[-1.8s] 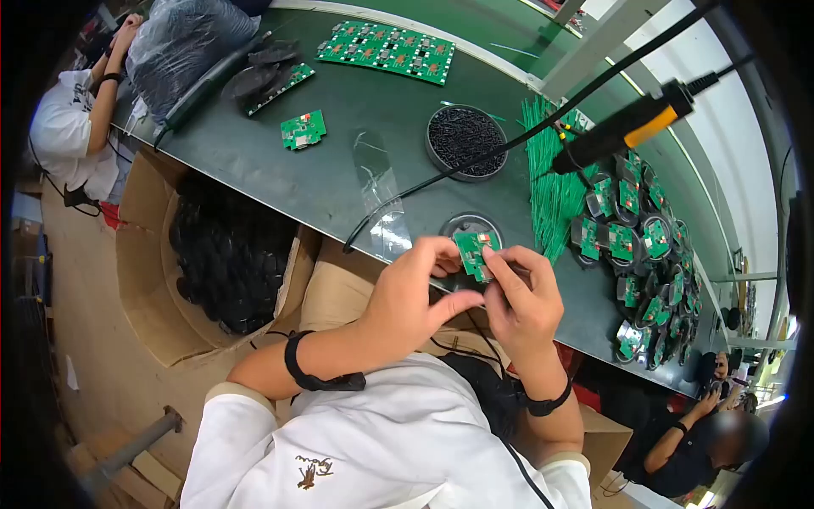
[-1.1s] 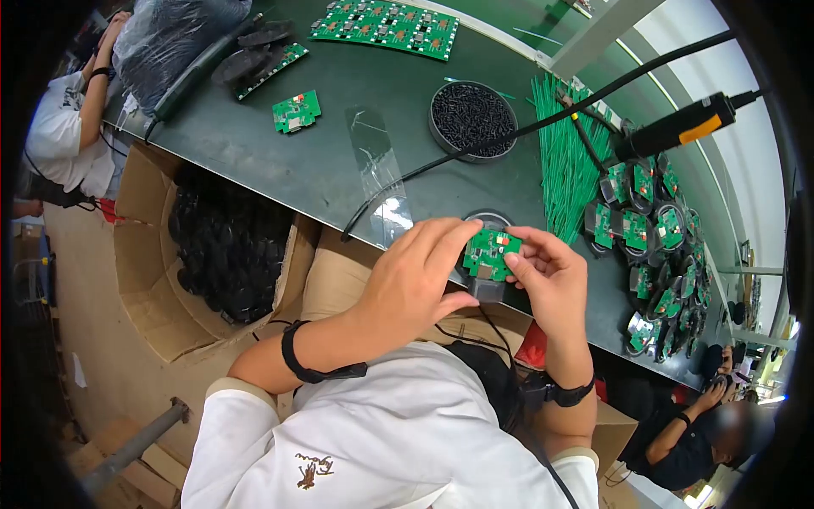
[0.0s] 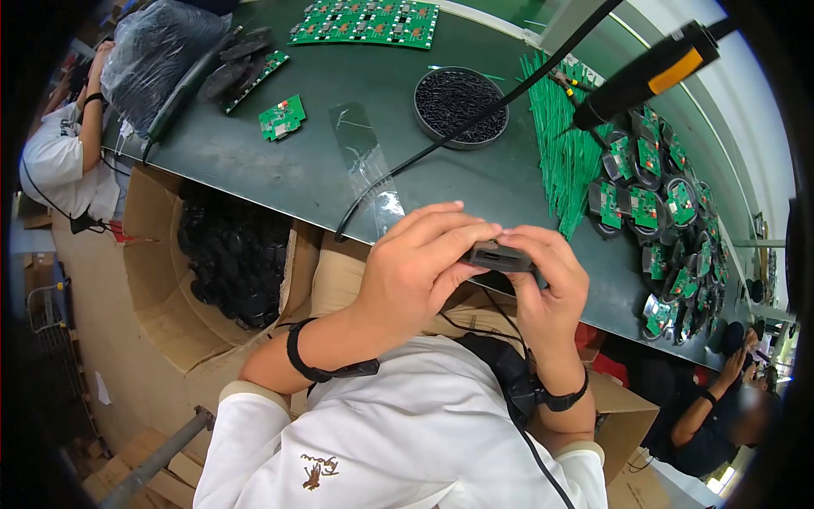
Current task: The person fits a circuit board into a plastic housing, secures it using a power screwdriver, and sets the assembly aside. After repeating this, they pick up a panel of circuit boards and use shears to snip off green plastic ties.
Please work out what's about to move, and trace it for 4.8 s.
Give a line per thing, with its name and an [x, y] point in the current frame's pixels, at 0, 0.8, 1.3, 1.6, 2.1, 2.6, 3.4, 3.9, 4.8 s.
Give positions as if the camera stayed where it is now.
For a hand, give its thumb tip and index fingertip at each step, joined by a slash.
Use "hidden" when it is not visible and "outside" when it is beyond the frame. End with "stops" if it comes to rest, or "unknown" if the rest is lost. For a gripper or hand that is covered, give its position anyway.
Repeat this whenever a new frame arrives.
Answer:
small green circuit board: hidden hidden hidden hidden [484, 228] [489, 237] [491, 236] [490, 237] [487, 249]
round black plastic housing: [501, 257] [497, 280] [492, 281] [491, 279] [490, 236] [485, 234] [487, 231] [486, 231] [483, 247]
black and orange power screwdriver: [645, 76] [645, 76] [645, 76] [645, 76] [645, 76] [645, 76] [645, 76] [645, 76] [646, 32]
left hand: [476, 261]/[487, 228] [467, 279]/[485, 254] [481, 292]/[488, 258] [479, 286]/[483, 257] [468, 259]/[484, 236] [477, 305]/[481, 258] [480, 299]/[476, 248] [480, 303]/[479, 250] [444, 102]/[438, 95]
right hand: [504, 257]/[504, 237] [509, 279]/[498, 257] [513, 277]/[498, 255] [508, 278]/[497, 257] [525, 251]/[507, 224] [500, 246]/[522, 223] [499, 256]/[524, 225] [500, 258]/[505, 220] [596, 70]/[619, 35]

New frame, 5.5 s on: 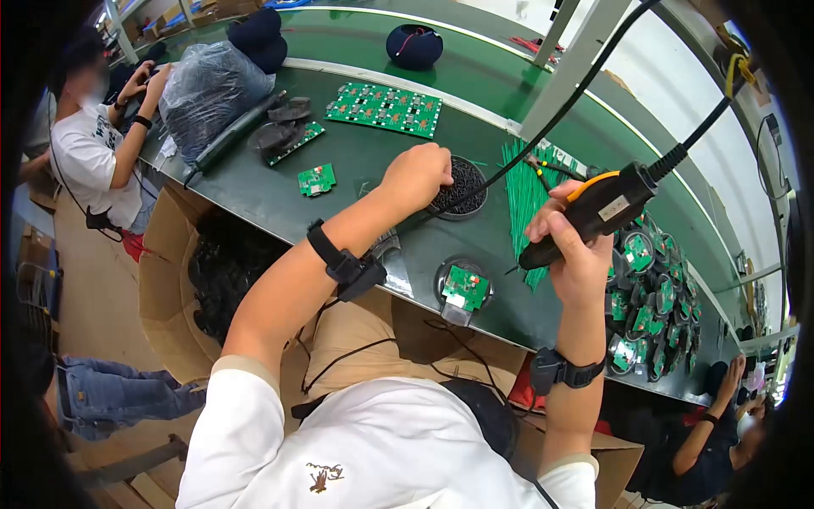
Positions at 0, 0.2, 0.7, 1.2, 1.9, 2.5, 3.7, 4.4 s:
small green circuit board: [466, 288] [466, 288] [466, 288] [466, 288] [466, 288] [466, 286] [468, 284] [670, 332]
round black plastic housing: [463, 288] [463, 288] [463, 288] [463, 288] [463, 288] [462, 283] [469, 284] [670, 333]
black and orange power screwdriver: [589, 215] [587, 214] [584, 221] [560, 222] [538, 226] [522, 225] [578, 189] [576, 166]
thick black cable: [528, 149] [528, 149] [528, 149] [528, 149] [528, 149] [528, 149] [528, 149] [543, 121]
left hand: [447, 179]/[440, 175] [447, 167]/[441, 161] [440, 178]/[443, 168] [462, 276]/[465, 264] [456, 297]/[454, 269] [458, 326]/[457, 283] [441, 314]/[463, 283] [394, 288]/[408, 272]
right hand: [548, 212]/[556, 182] [556, 209]/[558, 181] [558, 209]/[558, 189] [541, 204]/[544, 182] [510, 210]/[518, 187] [491, 214]/[499, 190] [541, 186]/[558, 158] [672, 352]/[677, 337]

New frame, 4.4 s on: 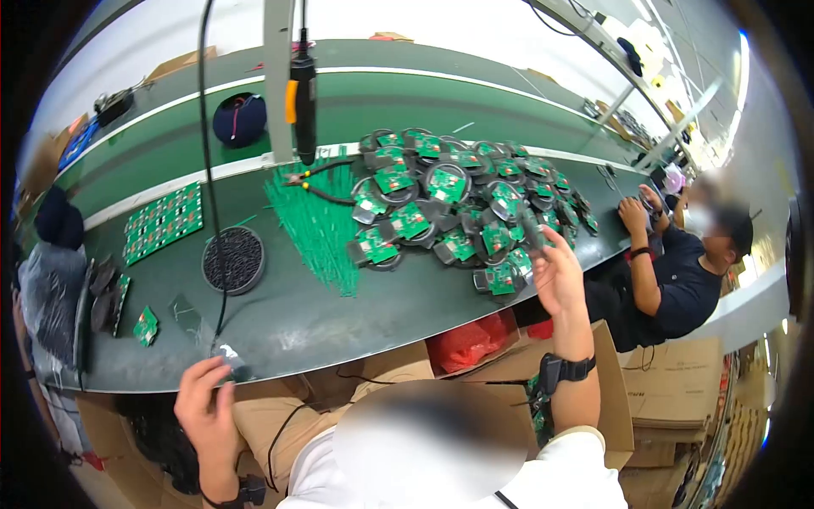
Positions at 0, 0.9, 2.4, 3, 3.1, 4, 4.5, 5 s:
small green circuit board: [530, 229] [549, 224] hidden hidden hidden hidden hidden hidden
round black plastic housing: [532, 230] [548, 226] hidden hidden hidden hidden hidden hidden
small green circuit board: [146, 326] [146, 326] [149, 325] [354, 310] [478, 257] [304, 321] [289, 327] [298, 325]
round black plastic housing: hidden hidden [95, 318] [99, 311] [104, 306] [268, 353] [274, 353] [280, 347]
thick black cable: [210, 178] [179, 178] [213, 266] stops
left hand: [227, 387]/[224, 369] [202, 375]/[205, 368] [156, 343]/[133, 323] [112, 321]/[90, 305] [110, 320]/[100, 313] [285, 375]/[256, 343] [266, 346]/[263, 324] [296, 386]/[269, 337]
right hand: [546, 245]/[543, 228] [561, 238]/[552, 221] [556, 345]/[552, 304] [350, 307]/[325, 286] [481, 247]/[457, 191] [307, 320]/[302, 301] [295, 325]/[290, 302] [303, 320]/[300, 307]

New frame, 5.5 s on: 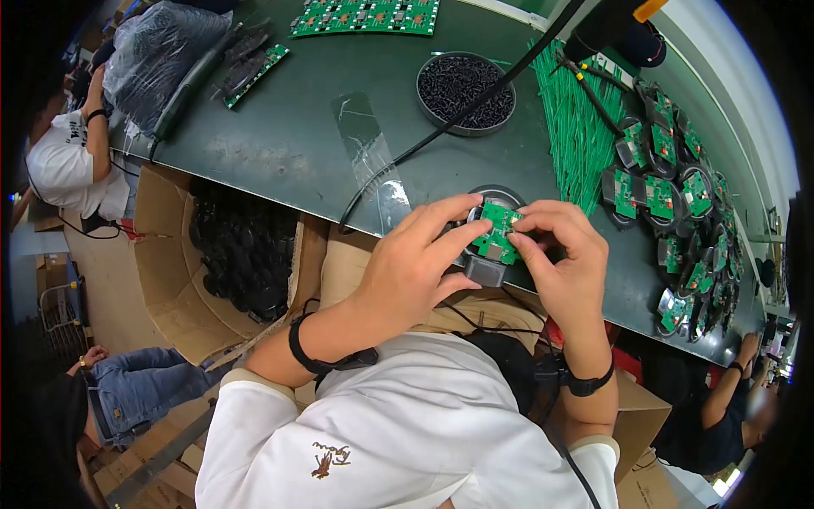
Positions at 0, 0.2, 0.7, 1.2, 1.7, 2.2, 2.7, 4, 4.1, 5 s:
round black plastic housing: [490, 234] [490, 235] [517, 240] [516, 239] [520, 239] [518, 240] [521, 242] [506, 237] stops
left hand: [467, 281]/[485, 220] [459, 275]/[483, 226] [499, 258]/[508, 217] [498, 251]/[501, 218] [497, 250]/[507, 215] [499, 246]/[506, 214] [501, 246]/[508, 218] [488, 303]/[499, 249] stops
right hand: [517, 235]/[523, 222] [513, 245]/[517, 225] [526, 243]/[524, 217] [521, 245]/[520, 220] [524, 247]/[528, 220] [524, 245]/[526, 222] [526, 246]/[528, 224] [529, 257]/[543, 229] [526, 243]/[546, 219] [524, 251]/[548, 219]

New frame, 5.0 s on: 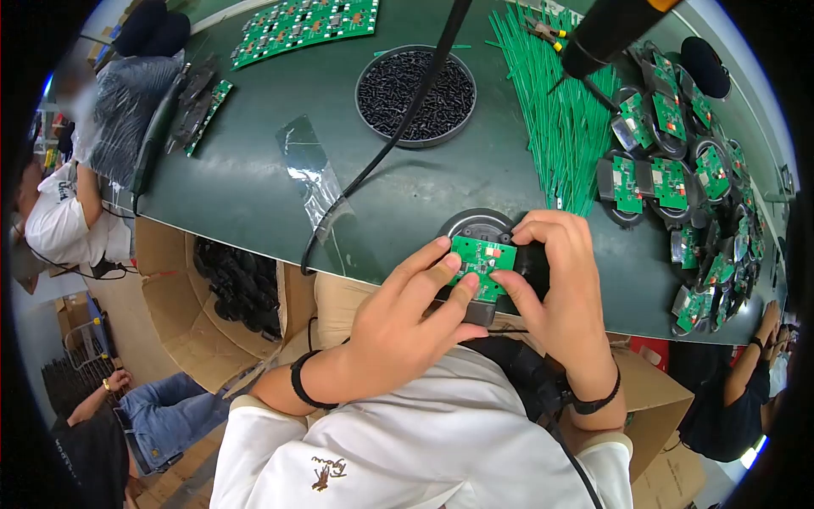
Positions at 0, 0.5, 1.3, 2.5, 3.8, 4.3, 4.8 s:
black and orange power screwdriver: [616, 25] [616, 25] [750, 170] [734, 180] [655, 304] [638, 285] [633, 280]
left hand: [469, 332]/[468, 282] [361, 106]/[358, 90] [401, 186]/[396, 177] [469, 212]/[455, 197] [466, 342]/[465, 293] [465, 339]/[463, 292] unknown
right hand: [503, 274]/[525, 239] [614, 108]/[643, 51] [702, 148]/[647, 43] [640, 160]/[634, 49] [488, 244]/[547, 146] [493, 229]/[534, 139] [472, 233]/[522, 152]

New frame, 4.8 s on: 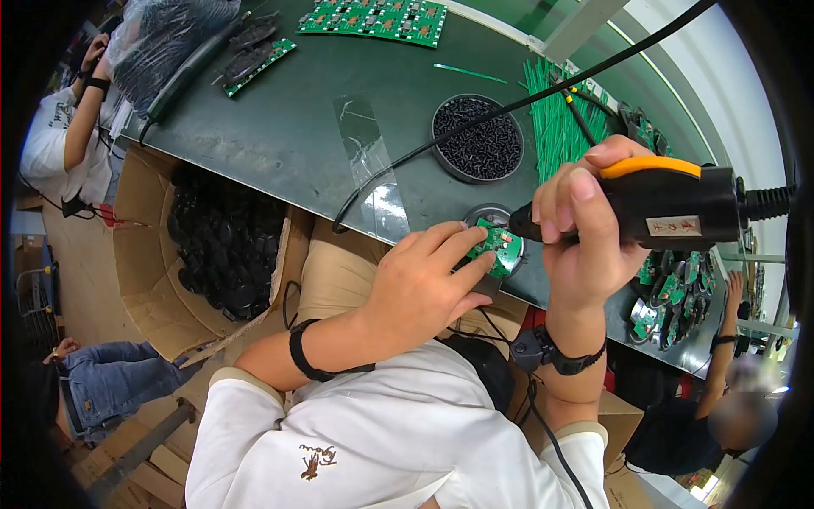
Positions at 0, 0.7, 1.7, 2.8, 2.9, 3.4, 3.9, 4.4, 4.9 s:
small green circuit board: [498, 248] [498, 248] [577, 298] hidden hidden hidden hidden hidden hidden
round black plastic housing: [493, 243] [493, 244] [570, 305] hidden hidden hidden hidden hidden hidden
round black plastic housing: hidden hidden [243, 54] [243, 54] [243, 54] [239, 62] [306, 142] [529, 256] [531, 253]
strip of green circuit boards: [261, 66] [261, 66] [261, 66] [261, 66] [261, 66] [268, 54] [270, 119] [316, 118] [356, 150]
black and orange power screwdriver: [633, 207] [624, 207] [697, 93] stops
thick black cable: [521, 103] [521, 103] [521, 103] [614, 150] [629, 47] outside stops
right hand: [571, 170]/[593, 143] [546, 182]/[573, 162] [576, 307]/[593, 302] [694, 357]/[694, 359] [688, 356]/[687, 356] [718, 304]/[721, 296] [493, 233]/[500, 193] [555, 278]/[559, 275] [507, 270]/[512, 233]

